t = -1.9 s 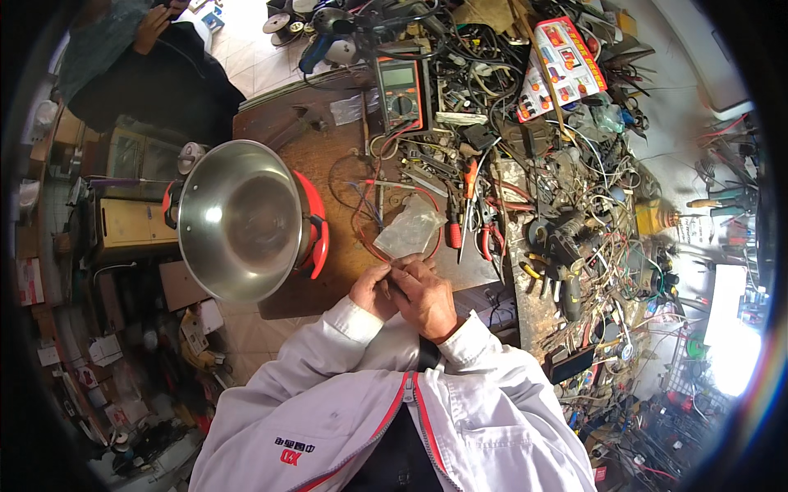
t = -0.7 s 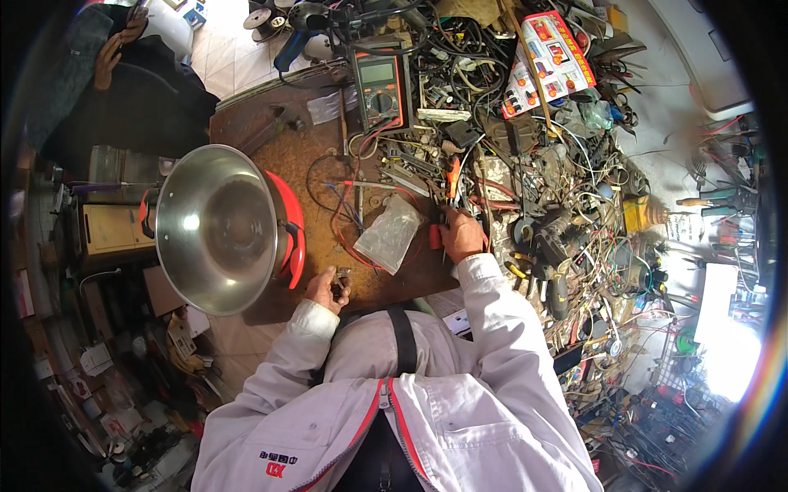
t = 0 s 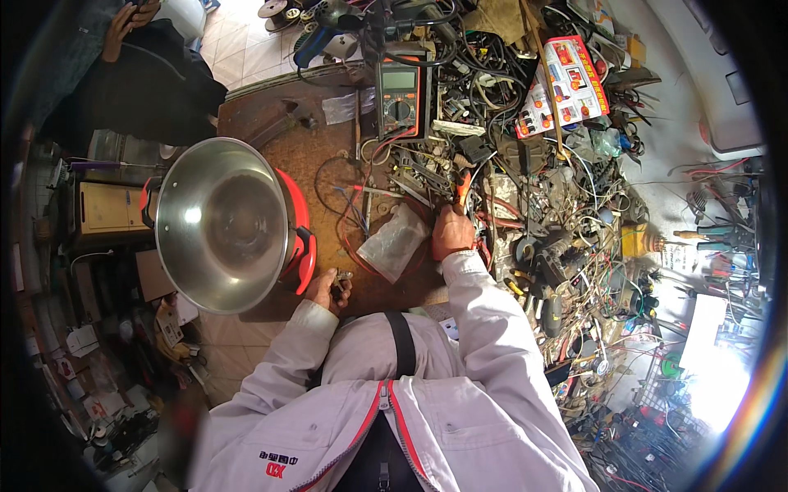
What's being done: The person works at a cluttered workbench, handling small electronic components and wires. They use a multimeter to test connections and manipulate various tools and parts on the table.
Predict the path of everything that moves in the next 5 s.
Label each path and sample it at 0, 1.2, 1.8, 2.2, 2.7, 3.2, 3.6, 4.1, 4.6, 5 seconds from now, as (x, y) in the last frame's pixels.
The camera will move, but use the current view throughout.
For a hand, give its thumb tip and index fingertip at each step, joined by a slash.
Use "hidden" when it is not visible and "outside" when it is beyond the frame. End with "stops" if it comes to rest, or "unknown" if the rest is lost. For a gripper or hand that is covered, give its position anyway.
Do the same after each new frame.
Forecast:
small metal thermostat part: (340, 285) (333, 287) (336, 293) (341, 290) (341, 292) (348, 289) (364, 270) (369, 274) (369, 272) (379, 275)
translucent plastic parts bag: (394, 244) (394, 244) (394, 244) (399, 237) (425, 225) (452, 192) stops
left hand: (330, 267)/(346, 276) (322, 271)/(335, 278) (322, 275)/(335, 283) (331, 272)/(344, 282) (331, 277)/(344, 286) (343, 280)/(346, 284) (350, 265)/(362, 263) (353, 268)/(364, 264) (358, 266)/(362, 270) (370, 268)/(372, 276)
right hand: (443, 214)/(444, 214) (398, 195)/(399, 188) (422, 231)/(419, 233) (379, 266)/(382, 240) (423, 212)/(423, 209) (472, 207)/(471, 204) (393, 267)/(385, 266) (384, 272)/(382, 282) (380, 276)/(381, 280) (387, 283)/(391, 280)

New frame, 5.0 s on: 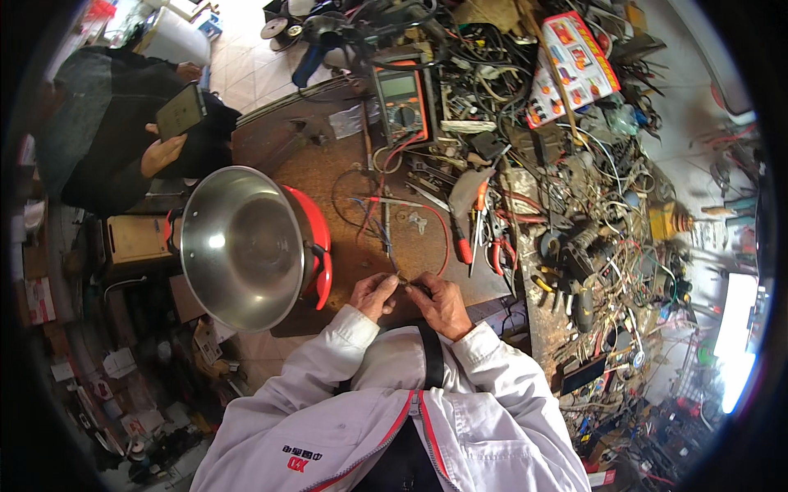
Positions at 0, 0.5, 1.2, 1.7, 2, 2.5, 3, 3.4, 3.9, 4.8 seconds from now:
small metal thermostat part: (403, 283) (400, 272) (396, 258) (395, 265) (394, 272) (402, 284) (384, 276) (363, 284) hidden hidden
left hand: (394, 276)/(396, 284) (392, 268)/(397, 273) (391, 253)/(402, 252) (388, 255)/(397, 256) (382, 270)/(394, 263) (391, 278)/(398, 278) (373, 263)/(383, 266) (355, 263)/(364, 276) stops
right hand: (410, 290)/(415, 286) (406, 279)/(405, 277) (399, 267)/(403, 262) (399, 266)/(404, 274) (404, 265)/(408, 277) (412, 281)/(416, 290) (428, 268)/(421, 266) (428, 265)/(431, 275) (372, 177)/(386, 176) (386, 262)/(392, 260)

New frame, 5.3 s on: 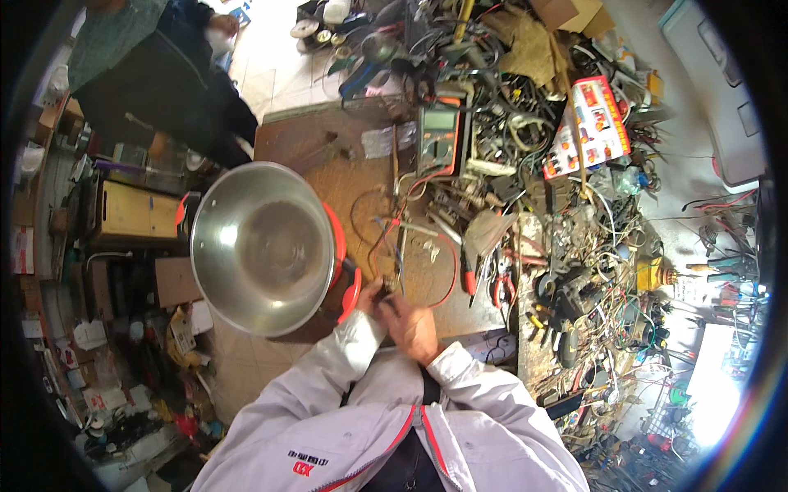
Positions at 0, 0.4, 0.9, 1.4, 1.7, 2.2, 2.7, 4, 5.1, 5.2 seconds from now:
small metal thermostat part: (384, 293) (378, 303) hidden hidden hidden hidden hidden (322, 282) (333, 276) (334, 276)
dark claw hammer: (315, 155) (315, 155) (315, 155) (319, 156) (326, 162) (463, 235) (578, 230) (559, 238) stops
left hand: (377, 278)/(386, 280) (369, 287)/(378, 292) (350, 304)/(348, 302) (356, 300)/(357, 302) (351, 298)/(351, 301) (340, 305)/(343, 308) (347, 303)/(350, 306) (318, 278)/(322, 284) (331, 270)/(335, 280) (331, 270)/(334, 280)
right hand: (384, 308)/(390, 303) (444, 264)/(444, 281) (405, 208)/(417, 211) (350, 158)/(367, 155) (364, 168)/(378, 173) (499, 260)/(509, 272) (605, 248)/(612, 254) (414, 330)/(424, 329) (418, 329)/(431, 326) (419, 330)/(432, 328)

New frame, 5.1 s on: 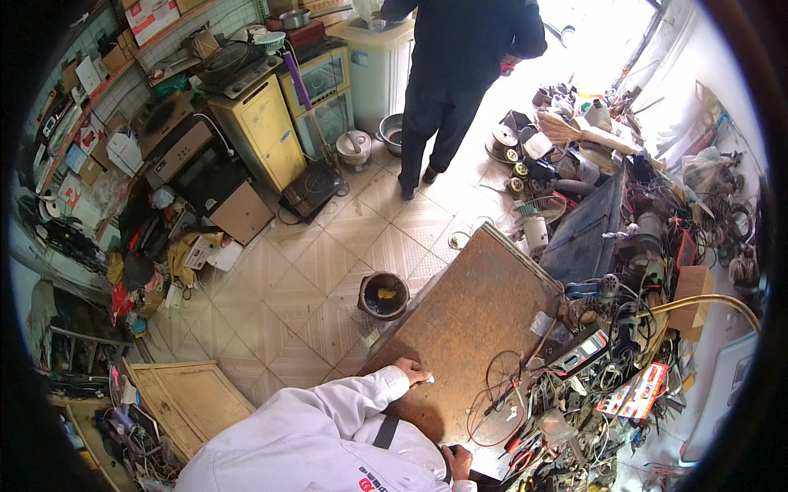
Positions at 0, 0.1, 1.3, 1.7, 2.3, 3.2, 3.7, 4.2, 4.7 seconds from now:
small metal thermostat part: (428, 378) (429, 378) (402, 374) (382, 374) (377, 375) (390, 381) (410, 379) (465, 374) (475, 385)
left hand: (432, 373)/(426, 380) (432, 373)/(426, 380) (408, 364)/(403, 368) (389, 362)/(380, 366) (384, 365)/(374, 367) (391, 373)/(385, 377) (412, 378)/(403, 377) (471, 372)/(467, 372) (468, 384)/(477, 381)
right hand: (442, 447)/(448, 450) (441, 448)/(447, 451) (412, 474)/(412, 478) (387, 461)/(389, 466) (393, 448)/(394, 454) (417, 439)/(418, 444) (443, 442)/(444, 446) (473, 442)/(476, 437) (477, 394)/(479, 387)

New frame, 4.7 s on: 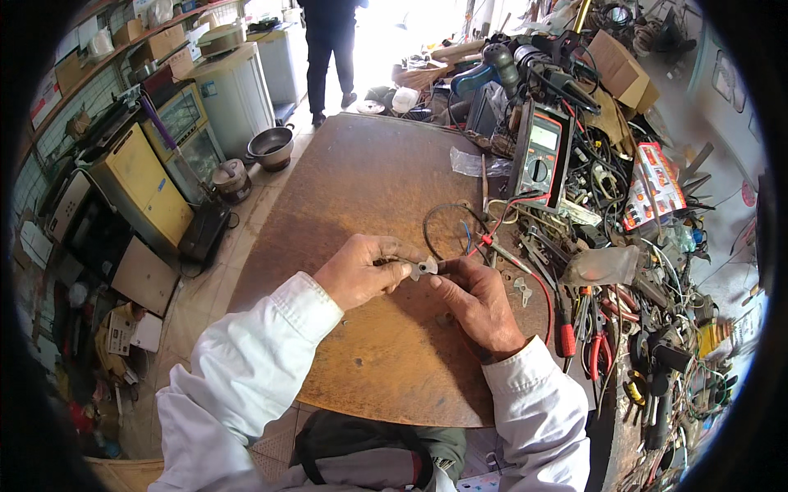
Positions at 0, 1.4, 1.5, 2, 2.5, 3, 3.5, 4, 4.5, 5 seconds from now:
small metal thermostat part: (424, 267) (440, 264) (439, 261) (442, 262) (442, 261) (433, 260) (418, 258) (422, 268) (424, 273) (428, 272)
small dark metal spring: hidden hidden (386, 268) (380, 259) (375, 250) (369, 241) stops
left hand: (410, 271)/(423, 261) (401, 244)/(412, 255) (388, 228)/(412, 248) (392, 247)/(399, 245) (381, 257)/(383, 235) (435, 269)/(432, 262) (420, 270)/(419, 264) (416, 280)/(410, 265) (421, 282)/(420, 266) (429, 284)/(433, 257)
right hand: (435, 278)/(436, 273) (446, 277)/(443, 280) (448, 276)/(448, 276) (449, 277)/(451, 272) (452, 279)/(452, 269) (448, 290)/(443, 270) (443, 291)/(448, 270) (448, 283)/(456, 253) (440, 285)/(437, 270) (431, 290)/(428, 282)

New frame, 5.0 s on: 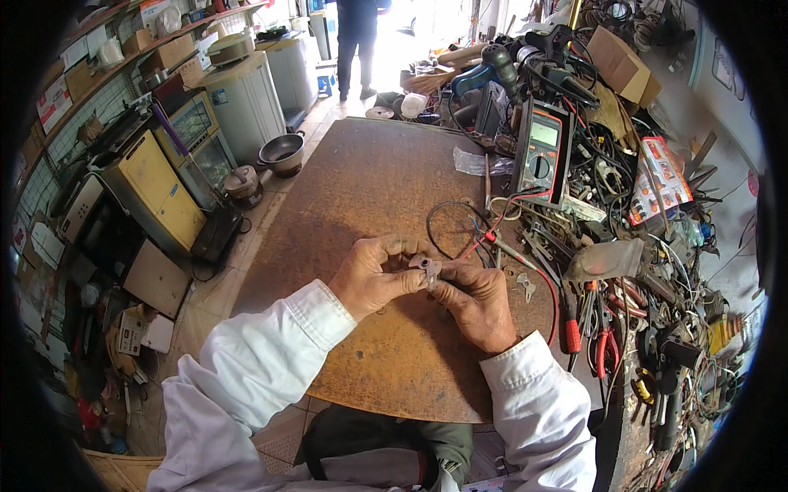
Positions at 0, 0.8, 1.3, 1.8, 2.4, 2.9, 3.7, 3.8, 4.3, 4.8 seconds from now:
left hand: (426, 279)/(432, 254) (424, 275)/(429, 256) (418, 271)/(426, 259) (409, 275)/(414, 275) (411, 273)/(410, 280) (414, 281)/(408, 281) (416, 295)/(412, 286) (416, 295)/(414, 285) (415, 286)/(418, 272) (418, 284)/(418, 274)

